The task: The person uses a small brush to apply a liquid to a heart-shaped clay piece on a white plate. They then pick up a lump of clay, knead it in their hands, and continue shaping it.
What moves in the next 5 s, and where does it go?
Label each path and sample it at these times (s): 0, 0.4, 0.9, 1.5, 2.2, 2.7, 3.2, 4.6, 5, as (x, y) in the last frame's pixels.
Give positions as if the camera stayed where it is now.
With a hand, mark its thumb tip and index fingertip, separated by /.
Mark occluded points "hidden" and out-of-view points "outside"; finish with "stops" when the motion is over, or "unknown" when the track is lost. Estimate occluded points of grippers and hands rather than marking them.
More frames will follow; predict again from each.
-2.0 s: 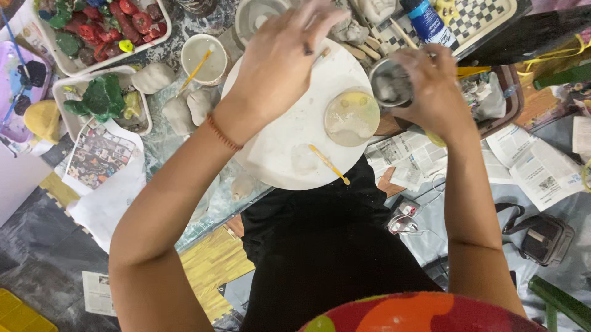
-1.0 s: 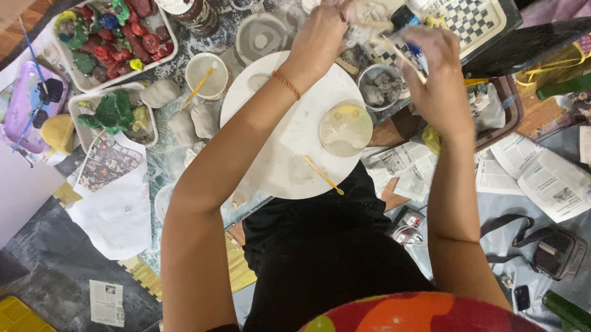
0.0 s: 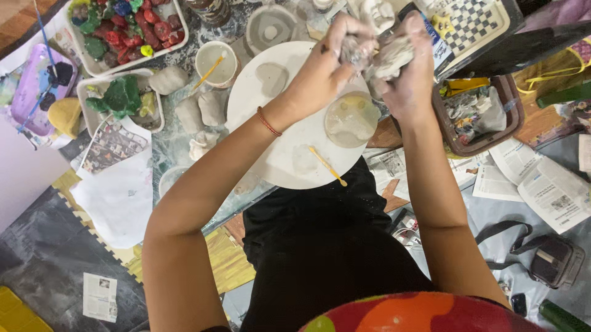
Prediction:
large lump of pale grey clay: (392, 58) (403, 68) hidden hidden (274, 68) hidden hidden hidden (230, 160)
small grey clay ball: (356, 51) (342, 82) (232, 130) stops
left hand: (363, 59)/(367, 33) (345, 96)/(355, 73) (334, 87)/(368, 73) (287, 83)/(314, 63) (273, 77)/(251, 30) (256, 92)/(300, 39) (191, 137)/(214, 48) (194, 145)/(205, 89) (193, 152)/(201, 133)
right hand: (418, 27)/(398, 42) (440, 42)/(413, 58) (379, 103)/(363, 111) (304, 118)/(281, 43) (257, 85)/outside (221, 89)/(182, 8) (238, 160)/(210, 53) (202, 182)/(173, 103) (236, 154)/(230, 112)

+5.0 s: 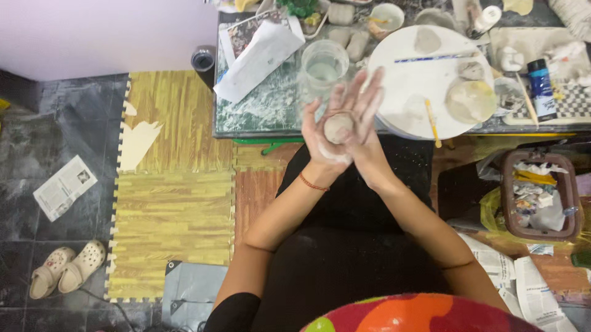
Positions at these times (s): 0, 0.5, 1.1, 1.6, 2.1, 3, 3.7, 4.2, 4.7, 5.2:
large lump of pale grey clay: (338, 127) (342, 142) (335, 154) (312, 148) (313, 132) (346, 136) (344, 135) (345, 137) (341, 137) (340, 135)
small clear spray bottle: (365, 102) (365, 102) (365, 102) (365, 102) (359, 118) (377, 150) (372, 155) (374, 162) (377, 167) (372, 172)
left hand: (314, 103)/(340, 91) (304, 109)/(344, 65) (314, 131)/(339, 92) (300, 126)/(307, 97) (299, 109)/(310, 79) (341, 111)/(365, 93) (338, 107)/(363, 90) (345, 112)/(361, 92) (338, 107)/(343, 85) (319, 103)/(342, 88)
right hand: (350, 124)/(354, 97) (347, 144)/(346, 121) (335, 150)/(329, 144) (354, 127)/(379, 110) (347, 124)/(366, 109) (359, 163)/(374, 141) (357, 169)/(371, 148) (360, 167)/(376, 152) (360, 168)/(377, 155) (355, 168)/(369, 157)

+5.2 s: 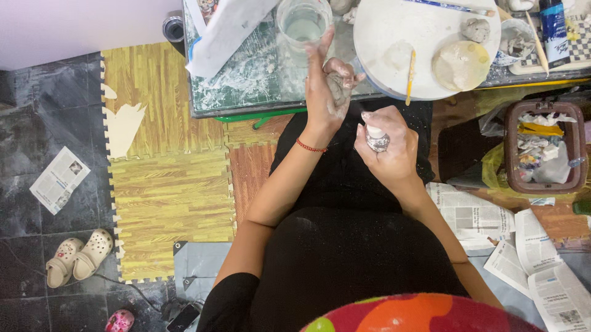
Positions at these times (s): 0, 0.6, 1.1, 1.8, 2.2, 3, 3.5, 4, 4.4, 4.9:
large lump of pale grey clay: (336, 88) (329, 86) (294, 79) (339, 102) (340, 113) (359, 123) (363, 132) (363, 140) (364, 136) (366, 145)
small clear spray bottle: (377, 137) (377, 129) (338, 50) (335, 55) (333, 59) stops
left hand: (307, 50)/(333, 27) (297, 53)/(336, 34) (260, 47)/(276, 10) (303, 68)/(339, 37) (293, 70)/(331, 32) (340, 85)/(382, 48) (345, 88)/(396, 70) (315, 88)/(427, 74) (361, 115)/(406, 48) (380, 112)/(424, 68)
right hand: (356, 125)/(371, 111) (357, 119)/(374, 105) (327, 57)/(347, 29) (335, 103)/(342, 73) (338, 118)/(350, 80) (372, 116)/(337, 88) (384, 132)/(345, 93) (369, 142)/(378, 110) (368, 140)/(373, 98) (379, 129)/(354, 102)

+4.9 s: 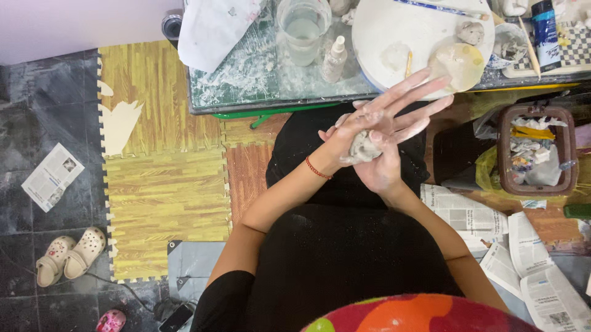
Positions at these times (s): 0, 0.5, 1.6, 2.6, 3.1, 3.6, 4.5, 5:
large lump of pale grey clay: (366, 146) (369, 154) (378, 134) (369, 140) (368, 135) (380, 133) (393, 136) (376, 120)
left hand: (382, 114)/(426, 72) (355, 110)/(439, 83) (345, 86)/(420, 62) (354, 79)/(400, 73) (373, 107)/(395, 82) (394, 141)/(403, 96) (380, 149)/(383, 125) (349, 90)/(396, 90)
right hand: (380, 131)/(355, 104) (372, 152)/(379, 123) (378, 143)/(380, 117) (363, 147)/(373, 117) (366, 136)/(371, 124) (362, 151)/(377, 124) (394, 131)/(388, 130) (375, 117)/(404, 109)

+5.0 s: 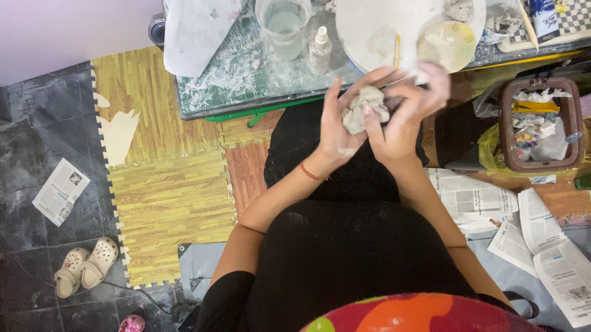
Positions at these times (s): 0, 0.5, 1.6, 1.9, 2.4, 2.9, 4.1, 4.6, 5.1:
large lump of pale grey clay: (366, 109) (358, 130) (347, 108) (357, 107) (364, 122) (364, 125) (402, 123) (382, 142) (392, 114)
left hand: (334, 80)/(384, 75) (350, 85)/(346, 121) (319, 55)/(328, 95) (351, 68)/(375, 59) (318, 83)/(377, 33) (347, 112)/(379, 47) (389, 141)/(383, 104) (387, 153)/(382, 138) (372, 114)/(382, 107)
right hand: (364, 106)/(394, 93) (369, 132)/(406, 111) (355, 122)/(386, 71) (368, 126)/(373, 69) (361, 123)/(359, 103) (368, 127)/(389, 86) (398, 130)/(405, 107) (406, 132)/(394, 136) (421, 101)/(405, 107)

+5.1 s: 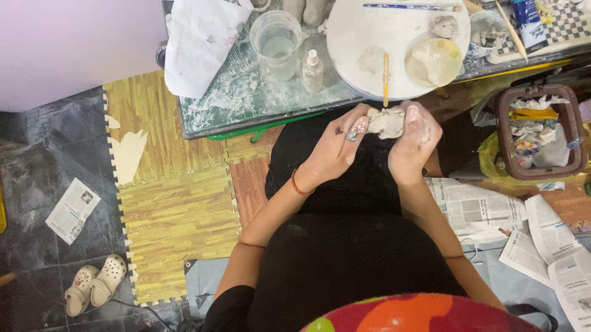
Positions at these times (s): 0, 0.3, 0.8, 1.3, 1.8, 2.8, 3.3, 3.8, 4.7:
large lump of pale grey clay: (386, 122) (390, 121) (384, 128) (377, 144) (379, 149) (380, 147) (397, 149) (381, 155) (392, 114)
left hand: (366, 122)/(376, 115) (385, 138)/(367, 126) (367, 134)/(361, 135) (373, 149)/(372, 136) (376, 149)/(380, 131) (385, 154)/(380, 134) (385, 160)/(375, 142) (384, 172)/(387, 153) (377, 142)/(365, 124)
right hand: (414, 108)/(399, 115) (403, 112)/(399, 120) (377, 138)/(370, 123) (377, 141)/(386, 136) (399, 137)/(383, 134) (386, 150)/(388, 143) (416, 151)/(401, 146) (393, 159)/(386, 139) (383, 108)/(374, 102)

